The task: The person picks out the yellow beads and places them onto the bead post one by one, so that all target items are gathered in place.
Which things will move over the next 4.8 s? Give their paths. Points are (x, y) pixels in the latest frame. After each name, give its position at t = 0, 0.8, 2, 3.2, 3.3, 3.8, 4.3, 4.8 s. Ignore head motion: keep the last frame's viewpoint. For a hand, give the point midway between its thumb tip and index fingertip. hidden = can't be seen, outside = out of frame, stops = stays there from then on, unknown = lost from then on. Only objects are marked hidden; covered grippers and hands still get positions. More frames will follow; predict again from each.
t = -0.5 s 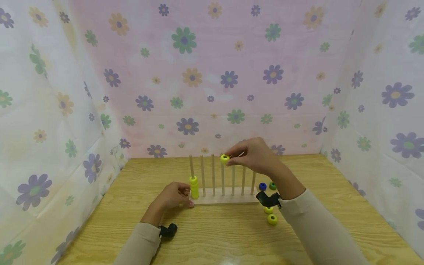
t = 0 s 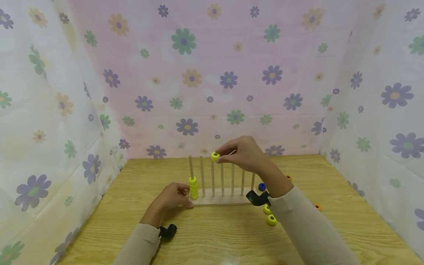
yellow bead: (215, 157) (203, 156) (192, 154) (190, 153) (190, 153) (189, 154) (192, 175) (192, 175)
right hand: (220, 159) (208, 158) (197, 157) stops

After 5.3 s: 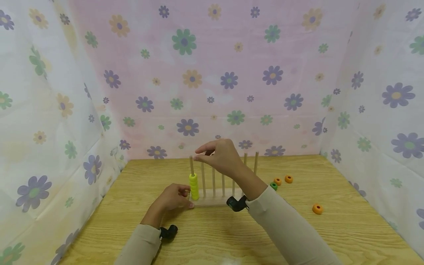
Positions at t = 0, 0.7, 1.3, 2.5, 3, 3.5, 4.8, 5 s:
right hand: (198, 156) (212, 161) (229, 168) (259, 187) (265, 185) (267, 191) (272, 204) (272, 205)

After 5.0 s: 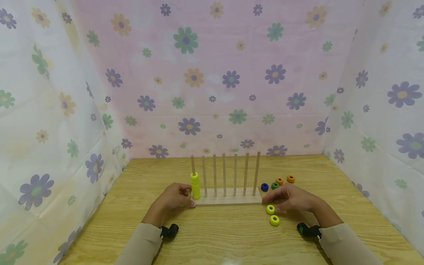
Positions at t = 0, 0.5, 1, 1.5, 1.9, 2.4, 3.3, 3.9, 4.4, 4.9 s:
yellow bead: (270, 210) (269, 209) (267, 209) (266, 207) (265, 203) (263, 198) (259, 188) (252, 182) (248, 177) (242, 174)
right hand: (274, 205) (273, 208) (273, 208) (271, 208) (270, 203) (268, 198) (263, 189) (258, 183) (253, 178) (247, 175)

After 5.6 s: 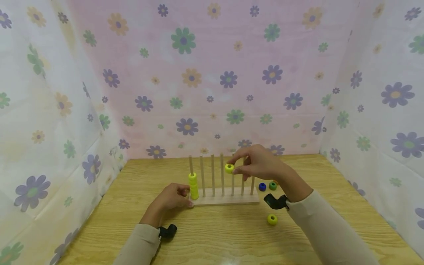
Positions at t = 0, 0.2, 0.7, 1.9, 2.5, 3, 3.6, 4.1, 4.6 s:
yellow bead: (229, 169) (227, 167) (219, 164) (201, 158) (195, 156) (192, 153) stops
right hand: (234, 169) (232, 168) (224, 165) (207, 161) (200, 158) (195, 155) stops

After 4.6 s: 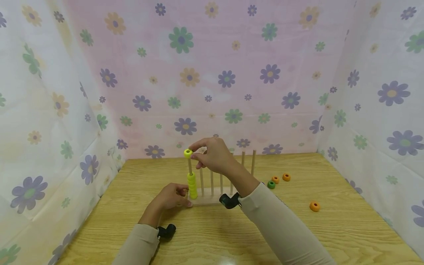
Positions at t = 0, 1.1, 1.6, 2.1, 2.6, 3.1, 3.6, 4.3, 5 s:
yellow bead: (188, 154) (187, 155) (191, 171) stops
right hand: (193, 155) (193, 155) (194, 155) (194, 155) (197, 157) (207, 159) (221, 164) (237, 182) (251, 189)

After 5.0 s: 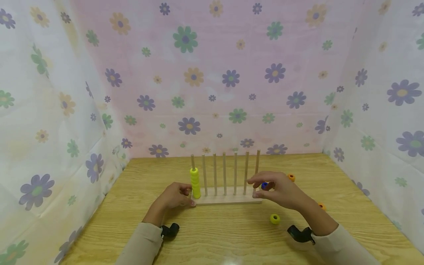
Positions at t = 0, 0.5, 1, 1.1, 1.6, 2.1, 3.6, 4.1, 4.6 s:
yellow bead: (275, 219) (275, 219) (275, 219) (275, 219) (273, 218) (274, 218) (266, 202) (262, 192) (254, 184)
right hand: (255, 190) (265, 198) (271, 209) (272, 212) (274, 218) (277, 220) (270, 204) (264, 195) (257, 187)

